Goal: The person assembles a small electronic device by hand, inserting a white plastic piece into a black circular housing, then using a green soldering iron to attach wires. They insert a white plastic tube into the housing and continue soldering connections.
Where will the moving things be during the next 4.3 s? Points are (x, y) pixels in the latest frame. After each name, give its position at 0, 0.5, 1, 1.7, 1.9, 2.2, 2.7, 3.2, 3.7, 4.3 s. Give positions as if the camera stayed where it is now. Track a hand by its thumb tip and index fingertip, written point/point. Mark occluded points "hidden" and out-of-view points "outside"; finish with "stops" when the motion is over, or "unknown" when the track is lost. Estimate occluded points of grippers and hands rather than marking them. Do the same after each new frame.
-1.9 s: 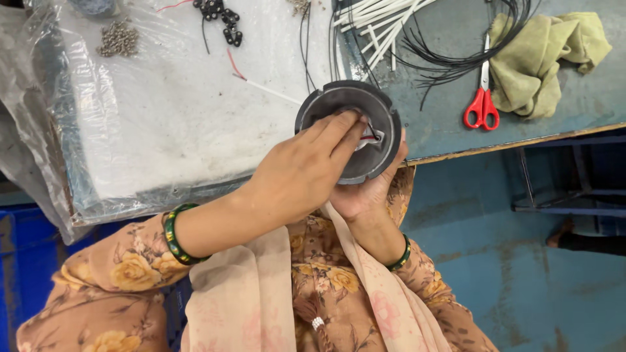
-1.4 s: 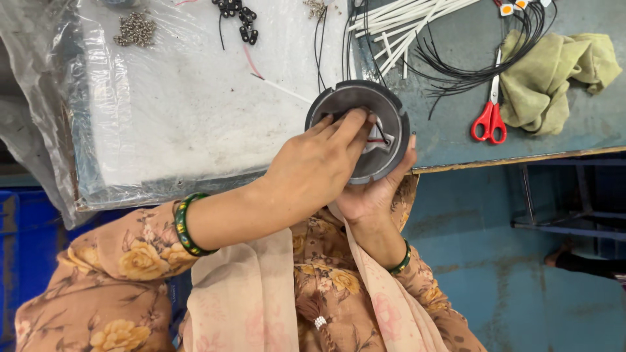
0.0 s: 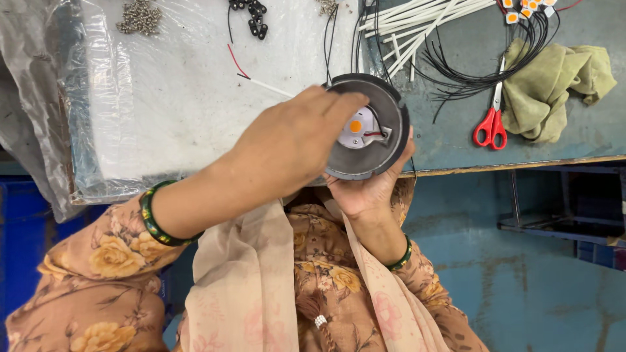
black round finned lamp housing: (360, 127) (359, 131) (353, 127) (284, 114) (288, 115) (287, 114) (288, 116) (287, 90) stops
white wire sleeve tube: (272, 88) (272, 92) (279, 80) (288, 63) (295, 58) (290, 59) (288, 64) (291, 41) (289, 40) (284, 41)
small black cable clamp: hidden hidden hidden hidden hidden hidden hidden hidden (232, 54) (280, 104)
left hand: (331, 145)/(354, 97) (349, 157)/(362, 134) (341, 162)/(364, 142) (286, 74)/(293, 67) (300, 60)/(302, 66) (296, 62)/(297, 68) (258, 32)/(256, 36) (240, 53)/(234, 46) (236, 62)/(236, 51) (273, 105)/(277, 93)
right hand: (415, 137)/(361, 112) (415, 140)/(364, 112) (424, 126)/(371, 103) (281, 149)/(274, 101) (283, 152)/(286, 101) (281, 157)/(284, 113) (287, 165)/(284, 119) (282, 140)/(284, 94) (281, 133)/(285, 87) (274, 134)/(278, 90)

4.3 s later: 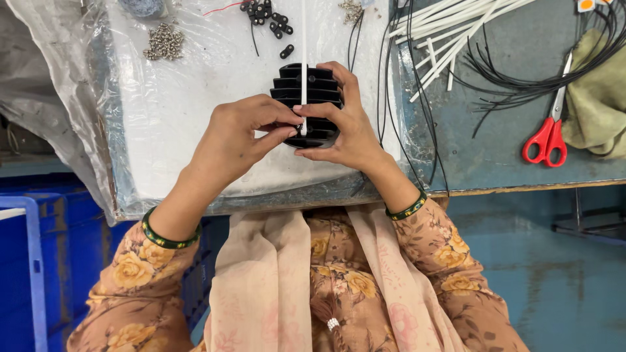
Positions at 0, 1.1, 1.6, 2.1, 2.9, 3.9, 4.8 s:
green electric screwdriver: hidden hidden outside outside (425, 87) (357, 98) (427, 80)
small black cable clamp: (298, 128) hidden hidden hidden (326, 124) stops
left hand: (291, 130)/(296, 117) (296, 134)/(299, 131) (311, 134)/(310, 120) (315, 137)/(314, 126) (318, 136)/(317, 127) (319, 135)/(317, 127) (322, 146)/(324, 120)
right hand: (295, 153)/(298, 112) (297, 155)/(299, 115) outside outside outside/(576, 54) outside/(502, 55) outside/(581, 22)

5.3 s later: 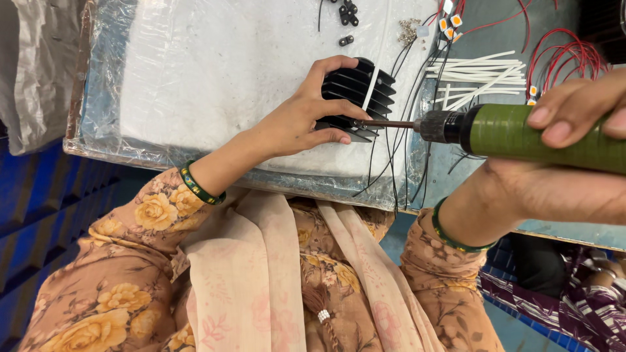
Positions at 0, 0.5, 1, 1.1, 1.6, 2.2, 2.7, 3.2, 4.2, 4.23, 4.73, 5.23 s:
black round finned lamp housing: (356, 100) (360, 102) (360, 101) (361, 101) (358, 99) (358, 100) (361, 100) (359, 101) (366, 108) (366, 109) (362, 105) (370, 85)
green electric screwdriver: (523, 133) (495, 122) (505, 118) (501, 110) (567, 166) (552, 130) (544, 122) (534, 111) (491, 119) (487, 117) (511, 123) (606, 146)
white wire sleeve tube: (377, 66) (378, 74) (379, 67) (379, 67) (376, 63) (376, 61) (378, 63) (378, 67) (396, 70) (395, 69) (383, 72) (387, 48)
small black cable clamp: (359, 126) (357, 129) (357, 126) (357, 126) (356, 121) (357, 122) (358, 123) (358, 124) (367, 138) (366, 139) (359, 132) (383, 70)
left hand: (348, 144)/(360, 124) (353, 146)/(363, 68) (356, 142)/(364, 66) (354, 143)/(361, 68) (353, 136)/(360, 63) (354, 149)/(368, 121) (356, 151)/(369, 123) (355, 154)/(370, 97) (352, 155)/(384, 92) (351, 155)/(383, 92) (349, 147)/(377, 87) (369, 113)/(385, 45)
right hand: outside/(604, 135) outside/(570, 147) outside/(619, 41) outside/(609, 44) outside/(612, 75) outside/(606, 84) outside/(597, 92) outside/(609, 66) (575, 213)/(590, 206) (583, 210)/(592, 201) (597, 135)/outside outside

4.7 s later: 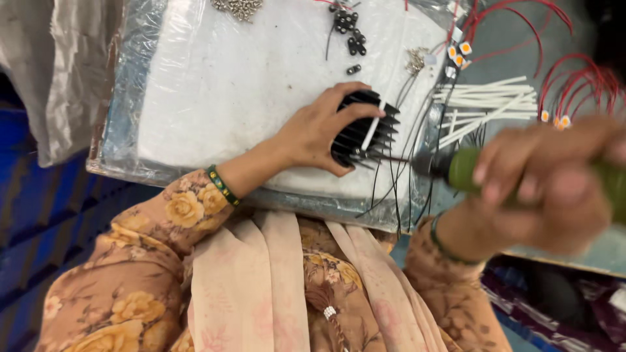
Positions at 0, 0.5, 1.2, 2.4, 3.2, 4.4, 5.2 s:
black round finned lamp housing: (363, 129) (373, 109) (363, 126) (380, 125) (384, 136) (384, 131) (380, 105)
green electric screwdriver: (494, 173) (581, 179) (591, 156) (529, 176) (526, 246) (542, 190) (599, 95)
white wire sleeve tube: (384, 98) (390, 75) (383, 86) (405, 88) (412, 97) (408, 99) (400, 53)
small black cable clamp: (360, 154) (386, 95) (364, 147) (381, 152) (387, 164) (386, 159) (389, 91)
left hand: (350, 167)/(377, 113) (370, 135)/(388, 71) (356, 167)/(379, 108) (369, 167)/(399, 113) (371, 176)/(405, 118) (371, 172)/(404, 114) (379, 131)/(395, 61)
right hand: (585, 185)/(619, 142) outside outside outside/(625, 202) (612, 289)/(617, 284) (594, 254)/(604, 231) outside

